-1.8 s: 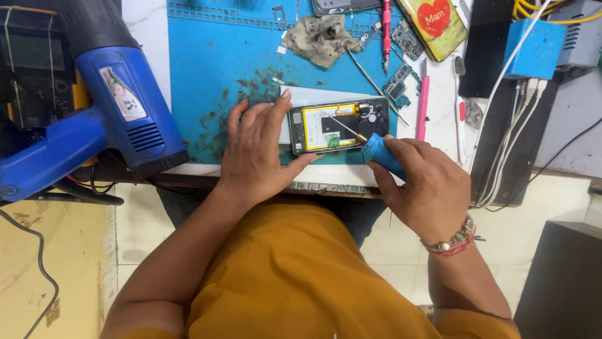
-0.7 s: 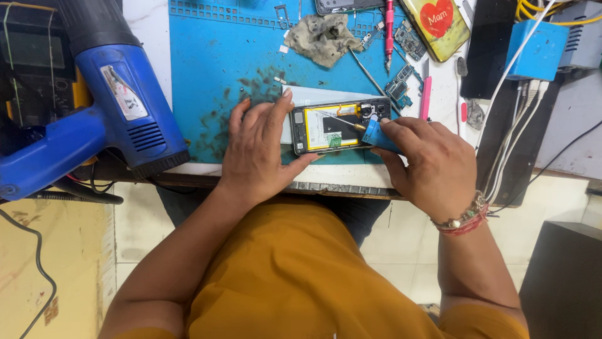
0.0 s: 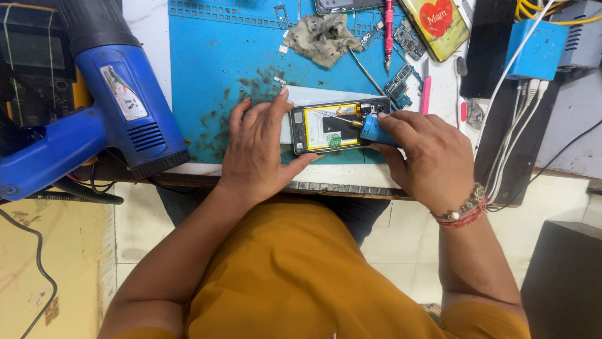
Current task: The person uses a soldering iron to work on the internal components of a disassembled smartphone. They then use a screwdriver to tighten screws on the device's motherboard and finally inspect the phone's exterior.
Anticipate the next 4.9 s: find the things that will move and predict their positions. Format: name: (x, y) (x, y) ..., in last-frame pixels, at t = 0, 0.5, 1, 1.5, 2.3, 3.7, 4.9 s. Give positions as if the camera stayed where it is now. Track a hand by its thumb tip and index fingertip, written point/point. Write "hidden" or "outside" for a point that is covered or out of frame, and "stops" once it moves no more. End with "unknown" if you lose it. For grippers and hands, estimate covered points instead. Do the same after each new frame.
blue soldering iron: (386, 133) (385, 129) (383, 128) (372, 142) (380, 204) (466, 137) (466, 137)
red precision screwdriver: (388, 33) (388, 33) (388, 33) (388, 33) (388, 33) (388, 33) (446, 10)
opened smartphone: (340, 126) (341, 126) (341, 126) (341, 126) (334, 125) (327, 127) (320, 125)
dirty grey rag: (322, 39) (322, 39) (322, 39) (322, 39) (322, 39) (322, 39) (380, 7)
left hand: (313, 159)/(282, 90) (313, 160)/(280, 89) (313, 160)/(279, 89) (312, 161)/(275, 86) (287, 190)/(289, 187) (320, 157)/(324, 98) (266, 109)/(259, 86)
right hand: (376, 145)/(382, 119) (381, 142)/(380, 117) (380, 142)/(377, 117) (366, 156)/(365, 130) (366, 221)/(367, 193) (378, 122)/(397, 104) (429, 9)/(425, 21)

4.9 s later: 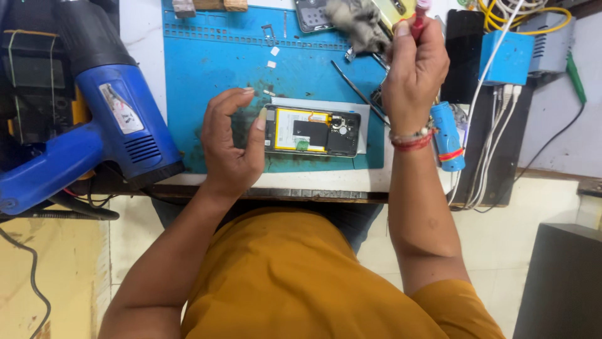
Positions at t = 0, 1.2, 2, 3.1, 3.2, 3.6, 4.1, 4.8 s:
red precision screwdriver: (418, 23) (325, 76) (322, 108) (374, 106) (370, 106) (361, 108) (355, 116) (352, 113)
left hand: (258, 118)/(250, 96) (279, 125)/(266, 105) (279, 127)/(273, 121) (309, 164)/(288, 92) stops
right hand: (402, 23)/(400, 33) (330, 75)/(355, 43) (318, 112)/(349, 87) (381, 109)/(404, 83) (375, 111)/(392, 85) (364, 111)/(377, 85) (351, 116)/(376, 120) (350, 108)/(384, 113)

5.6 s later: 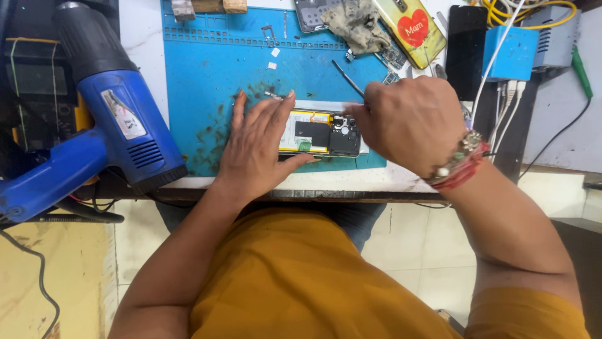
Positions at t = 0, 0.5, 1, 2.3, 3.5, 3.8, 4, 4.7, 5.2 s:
red precision screwdriver: (352, 111) (346, 30) (318, 54) (323, 105) (324, 126) (362, 111) (366, 102) (319, 78) (327, 79)
left hand: (310, 164)/(290, 94) (309, 156)/(283, 92) (279, 128)/(268, 111) (284, 133)/(279, 127) (279, 136)/(279, 133) (273, 85)/(271, 85) (288, 81)/(289, 71) (271, 107)/(265, 93) (277, 115)/(270, 98)
right hand: (350, 109)/(384, 116) (340, 36)/(343, 18) (315, 56)/(333, 35) (334, 106)/(347, 75) (334, 133)/(350, 117) (371, 116)/(393, 105) (372, 108)/(395, 93) (321, 81)/(333, 60) (331, 83)/(345, 67)

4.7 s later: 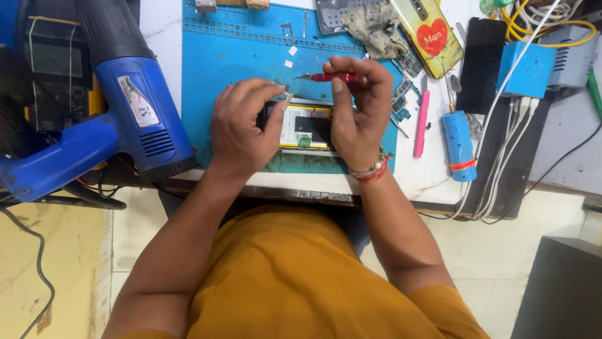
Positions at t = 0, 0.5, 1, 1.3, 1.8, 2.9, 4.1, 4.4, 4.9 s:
red precision screwdriver: (336, 77) (344, 80) (342, 99) (341, 104) (325, 115) (362, 126) (354, 128) (351, 116) (321, 48)
left hand: (284, 103)/(280, 89) (290, 112)/(285, 95) (295, 119)/(291, 114) (292, 119)/(289, 113) (294, 123)/(291, 116) (317, 156)/(311, 88) (282, 175)/(286, 166) (283, 178)/(287, 168) (287, 180)/(289, 169)
right hand: (337, 81)/(352, 61) (347, 83)/(364, 68) (352, 100)/(375, 68) (344, 110)/(367, 86) (329, 120)/(340, 92) (350, 125)/(366, 113) (358, 137)/(365, 126) (353, 117)/(384, 129) (314, 49)/(328, 26)

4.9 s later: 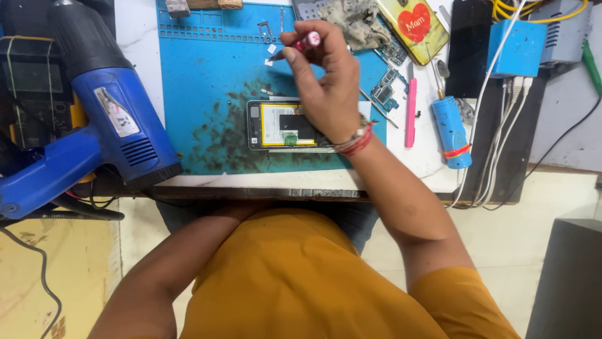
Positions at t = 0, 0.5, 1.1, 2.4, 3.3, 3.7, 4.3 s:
red precision screwdriver: (295, 48) (325, 66) (367, 126) (345, 146) (361, 124) stops
left hand: (281, 182)/(284, 171) (290, 215)/(289, 203) (320, 146)/(312, 132) (320, 149)/(317, 134) (328, 153)/(321, 136) stops
right hand: (288, 49)/(299, 26) (327, 73)/(345, 43) (372, 133)/(399, 107) (352, 151)/(366, 132) (358, 127)/(390, 132) (357, 135)/(365, 127) (354, 129)/(380, 127)

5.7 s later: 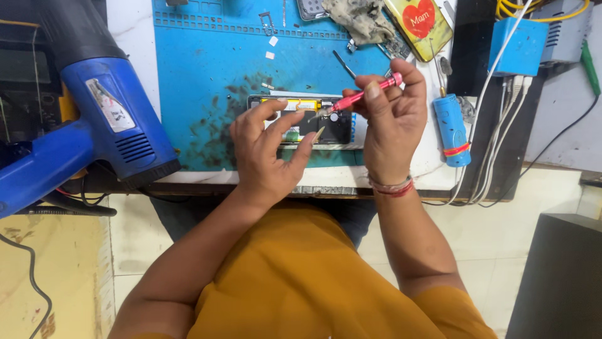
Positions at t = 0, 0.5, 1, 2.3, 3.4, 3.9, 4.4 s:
red precision screwdriver: (361, 95) (359, 124) (364, 133) (358, 140) (367, 101) (360, 95) (361, 95)
left hand: (312, 138)/(301, 117) (316, 140)/(315, 130) (318, 142)/(318, 132) (318, 144)/(318, 134) (331, 152)/(325, 134) stops
right hand: (374, 87)/(393, 64) (362, 128)/(391, 104) (364, 136)/(395, 117) (358, 144)/(385, 125) (357, 95)/(369, 85) (359, 106)/(372, 95) (354, 100)/(386, 95)

